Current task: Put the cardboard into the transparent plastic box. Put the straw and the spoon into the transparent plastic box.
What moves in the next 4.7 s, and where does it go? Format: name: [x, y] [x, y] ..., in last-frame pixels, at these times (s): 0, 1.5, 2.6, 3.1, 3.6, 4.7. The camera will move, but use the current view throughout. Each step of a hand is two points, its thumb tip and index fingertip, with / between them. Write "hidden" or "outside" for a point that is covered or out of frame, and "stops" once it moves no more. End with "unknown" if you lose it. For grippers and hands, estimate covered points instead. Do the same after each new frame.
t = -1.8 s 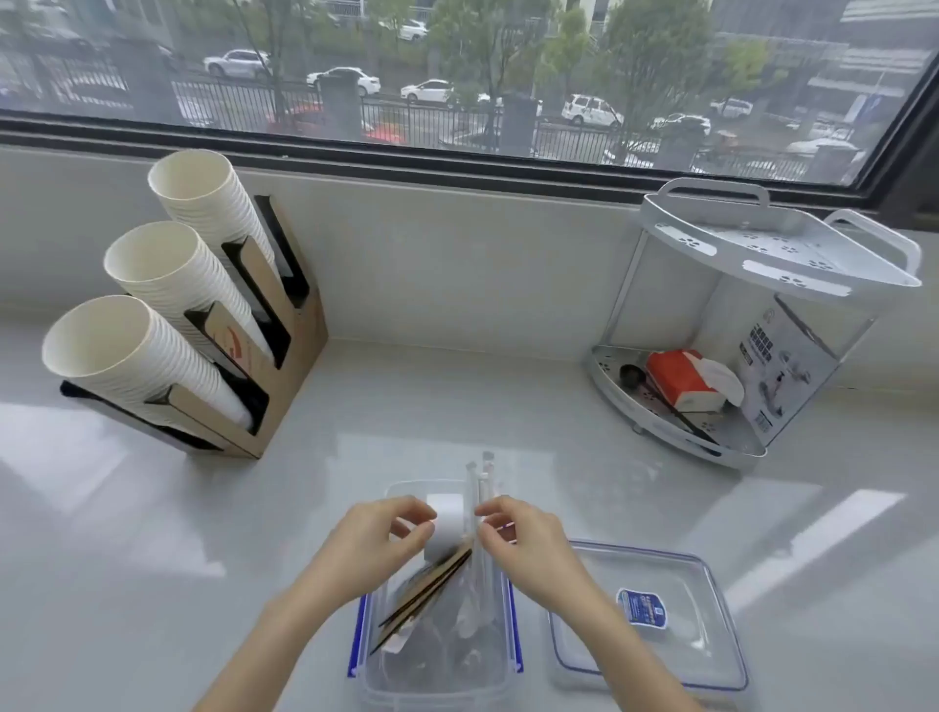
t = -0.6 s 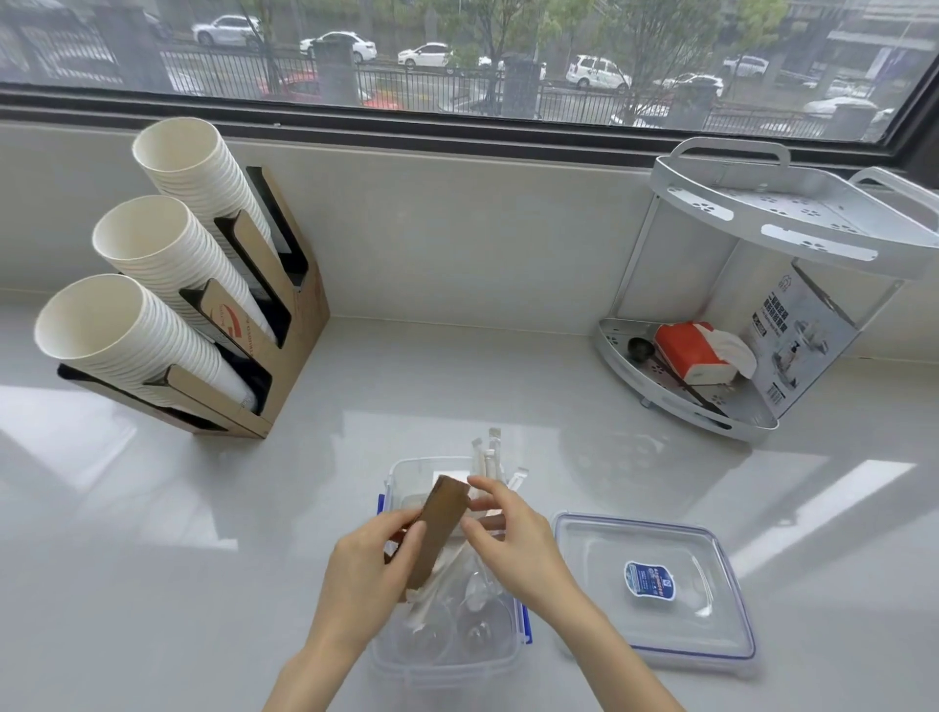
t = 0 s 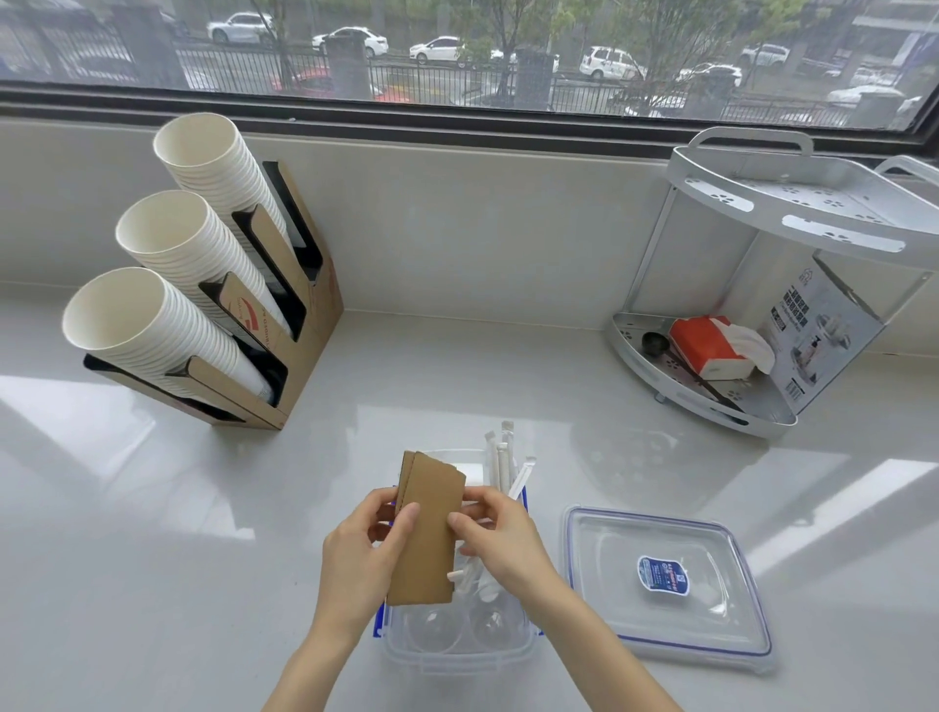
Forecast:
brown cardboard pieces: [424, 529] [404, 574] [407, 537] stops
bundle of wrapped straws and fork: [499, 484] [499, 484] [499, 484] [503, 488] [499, 483] [527, 498]
left hand: [414, 499]/[420, 496] [401, 539]/[404, 521] [440, 518]/[436, 495] [477, 539]/[460, 531] [467, 550]/[463, 546] [500, 553]/[493, 535]
right hand: [452, 511]/[443, 490] [438, 574]/[411, 548] [507, 488]/[481, 480] [483, 471]/[528, 448] [501, 472]/[508, 458] [528, 448]/[513, 442]

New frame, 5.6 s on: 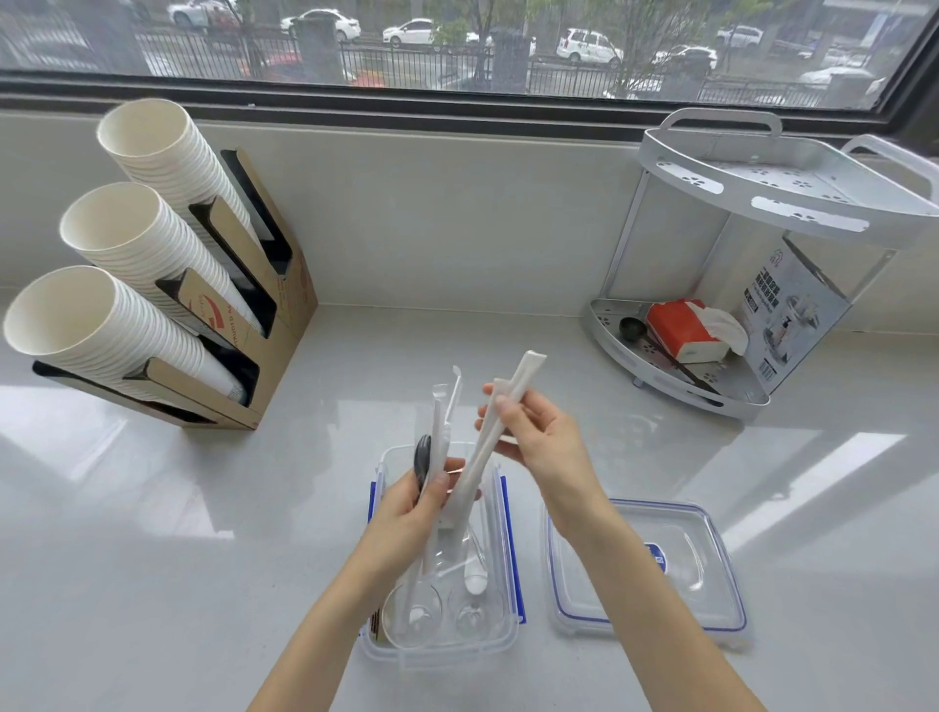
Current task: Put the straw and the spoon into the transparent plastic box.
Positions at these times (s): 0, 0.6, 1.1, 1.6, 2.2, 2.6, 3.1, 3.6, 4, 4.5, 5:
bundle of wrapped straws and fork: [458, 470] [410, 490] [438, 513] [436, 521] [496, 481] [516, 488] [511, 497] [513, 498] [516, 502] [522, 503] [524, 514]
white label roll: [444, 487] [444, 487] [444, 487] [444, 487] [444, 487] [439, 489] [432, 492] [441, 476] [420, 490] stops
small clear plastic cup: [449, 561] [449, 561] [449, 561] [449, 561] [449, 561] [449, 561] [449, 561] [449, 561] [449, 561] [454, 535] [454, 512]
left hand: [447, 464]/[472, 460] [421, 458]/[439, 469] [468, 482]/[465, 507] [464, 485]/[463, 497] [440, 469]/[452, 468] [456, 507]/[470, 450] [426, 502]/[435, 462] [425, 496]/[428, 470] [411, 500]/[418, 468] [463, 532]/[475, 500] [452, 544]/[441, 535]
right hand: [493, 395]/[481, 386] [473, 432]/[457, 429] [459, 403]/[447, 382] [411, 459]/[428, 421] [510, 413]/[506, 412] [507, 422]/[506, 413] [499, 431]/[500, 420] [501, 433]/[501, 421] [504, 434]/[505, 422] [509, 433]/[509, 424] [509, 444]/[510, 434]

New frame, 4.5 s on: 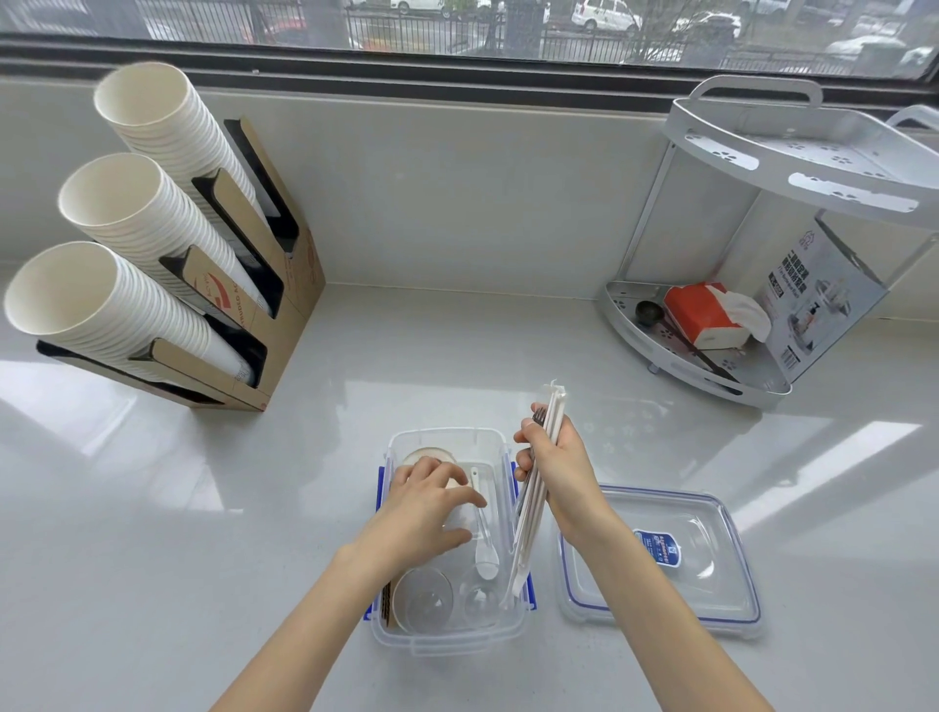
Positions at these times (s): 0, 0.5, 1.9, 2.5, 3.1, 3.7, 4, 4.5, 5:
bundle of wrapped straws and fork: [536, 492] [538, 503] [544, 513] [544, 505] [538, 510] [536, 512] [536, 513] [545, 507] [551, 507]
white spoon: [484, 540] [484, 540] [484, 540] [484, 540] [484, 540] [484, 540] [484, 540] [484, 507] [491, 544]
small clear plastic cup: [465, 523] [467, 501] [476, 580] [431, 555] [429, 585] [434, 561] [441, 565] hidden hidden
left hand: [474, 519]/[487, 487] [464, 532]/[453, 524] [491, 562]/[489, 541] [428, 508]/[433, 506] [464, 608]/[449, 577] [442, 546]/[429, 560] [456, 555]/[459, 522] [483, 537]/[497, 513] [483, 548]/[496, 535]
right hand: [523, 420]/[523, 412] [524, 432]/[524, 422] [529, 439]/[530, 429] [531, 433]/[532, 425] [523, 438]/[523, 429] [518, 443]/[519, 433] [519, 446]/[522, 439] [530, 436]/[530, 430] [537, 440]/[540, 433]

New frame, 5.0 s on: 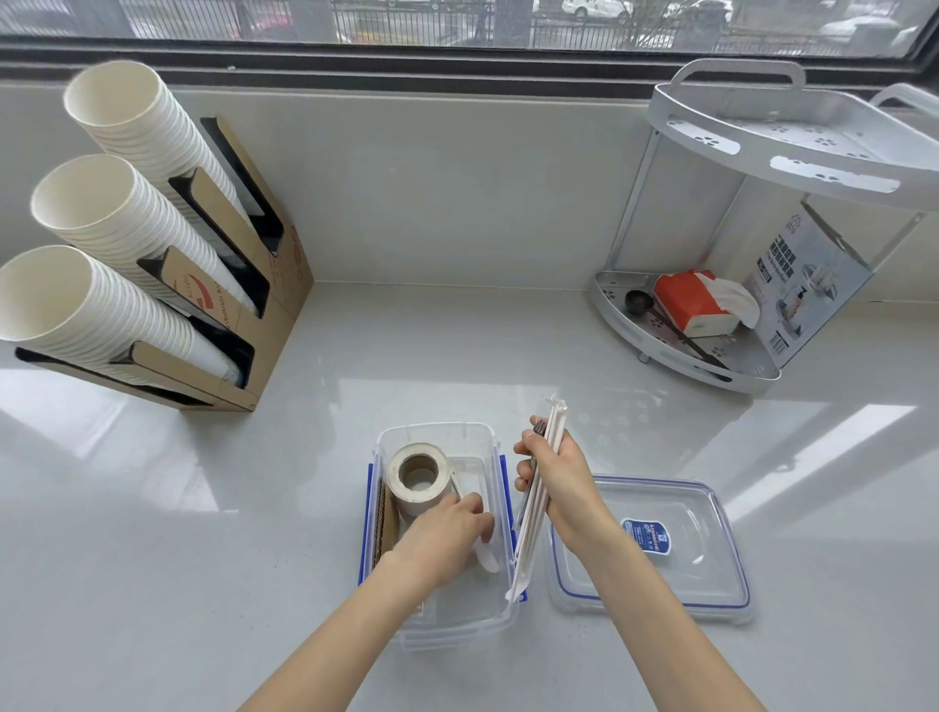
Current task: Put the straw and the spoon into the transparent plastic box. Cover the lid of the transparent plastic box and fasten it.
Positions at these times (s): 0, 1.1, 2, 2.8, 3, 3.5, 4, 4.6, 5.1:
bundle of wrapped straws and fork: [537, 499] [491, 491] [476, 509] [476, 529] [472, 535] [477, 540] [491, 549] stops
white spoon: [478, 537] [462, 443] [461, 467] [464, 496] hidden hidden hidden hidden hidden
left hand: [473, 542]/[486, 528] [474, 439]/[479, 447] [481, 468]/[480, 474] [480, 507]/[486, 503] [476, 529]/[497, 507] [468, 537]/[481, 506] [467, 500]/[476, 479] [579, 518]/[565, 481] [597, 542]/[555, 501]
right hand: [524, 432]/[525, 425] [472, 432]/[460, 410] [466, 429]/[453, 440] [496, 484]/[487, 467] [498, 493]/[487, 470] [496, 496]/[473, 470] [516, 477]/[503, 454] [620, 529]/[615, 500] [683, 556]/[727, 526]

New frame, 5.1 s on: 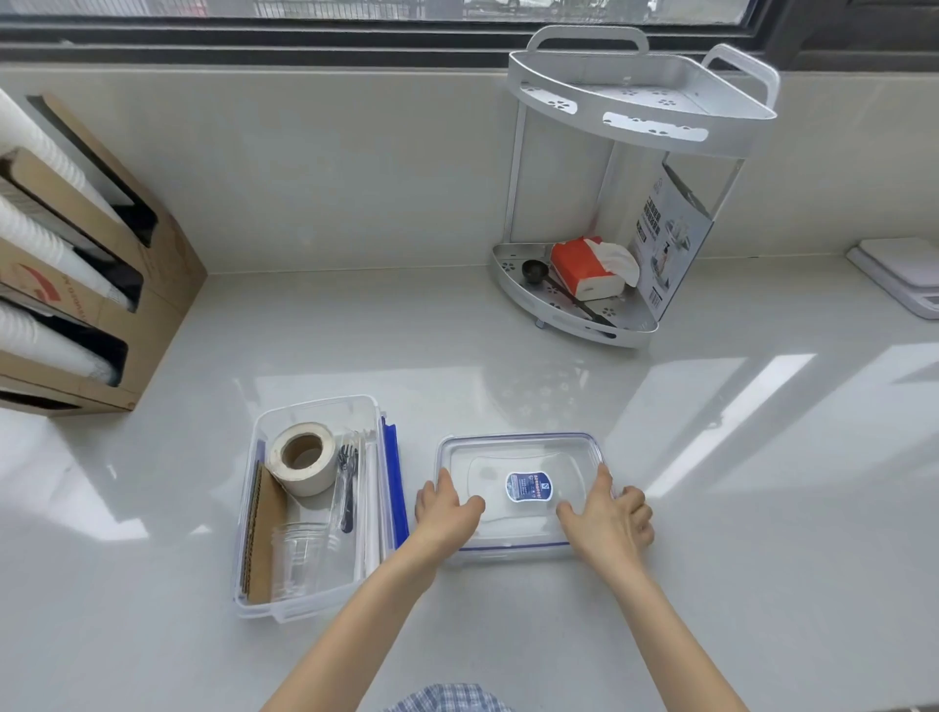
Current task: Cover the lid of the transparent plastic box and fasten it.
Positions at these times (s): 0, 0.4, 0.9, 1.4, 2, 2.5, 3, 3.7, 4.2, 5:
clear lid with blue trim: [528, 489] [529, 461] [454, 430] [318, 461] [306, 478] [315, 493] [324, 487] [382, 455] [379, 454] [374, 453]
transparent plastic box with blue latches: [317, 508] [317, 508] [317, 508] [317, 508] [317, 508] [317, 508] [317, 508] [317, 508] [317, 508] [370, 470]
left hand: [473, 496]/[441, 464] [461, 462]/[435, 425] [348, 470]/[330, 420] [213, 502]/[198, 488] [205, 532]/[197, 541] [226, 561]/[212, 602] [248, 530]/[247, 524] [321, 470]/[304, 464] [316, 462]/[331, 483] [315, 461]/[310, 491]
right hand: [563, 502]/[606, 469] [568, 476]/[606, 441] [497, 408]/[522, 361] [377, 409]/[388, 363] [357, 432]/[399, 392] [365, 447]/[372, 428] [363, 440]/[386, 412] [414, 456]/[460, 448] [425, 450]/[448, 428] [427, 450]/[451, 426]

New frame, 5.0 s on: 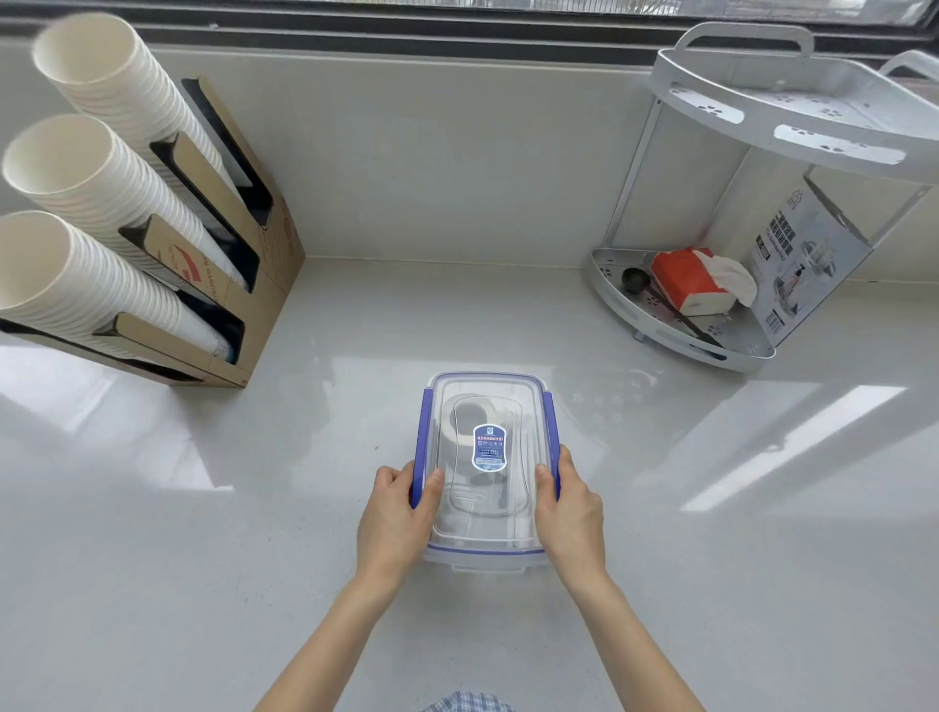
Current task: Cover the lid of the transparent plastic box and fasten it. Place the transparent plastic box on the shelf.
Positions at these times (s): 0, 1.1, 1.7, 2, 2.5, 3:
white label roll: [471, 421] [480, 400] [580, 212] hidden hidden hidden
clear lid with blue trim: [487, 460] [515, 426] [654, 230] [794, 91] outside outside
transparent plastic box with blue latches: [487, 477] [518, 448] [670, 264] [829, 124] outside outside
left hand: [436, 463]/[431, 492] [460, 451]/[466, 461] [577, 271]/[583, 283] [705, 148]/[698, 172] outside outside/[838, 35]
right hand: [544, 463]/[562, 439] [581, 439]/[574, 426] [756, 238]/[731, 233] [917, 91]/[876, 88] outside outside

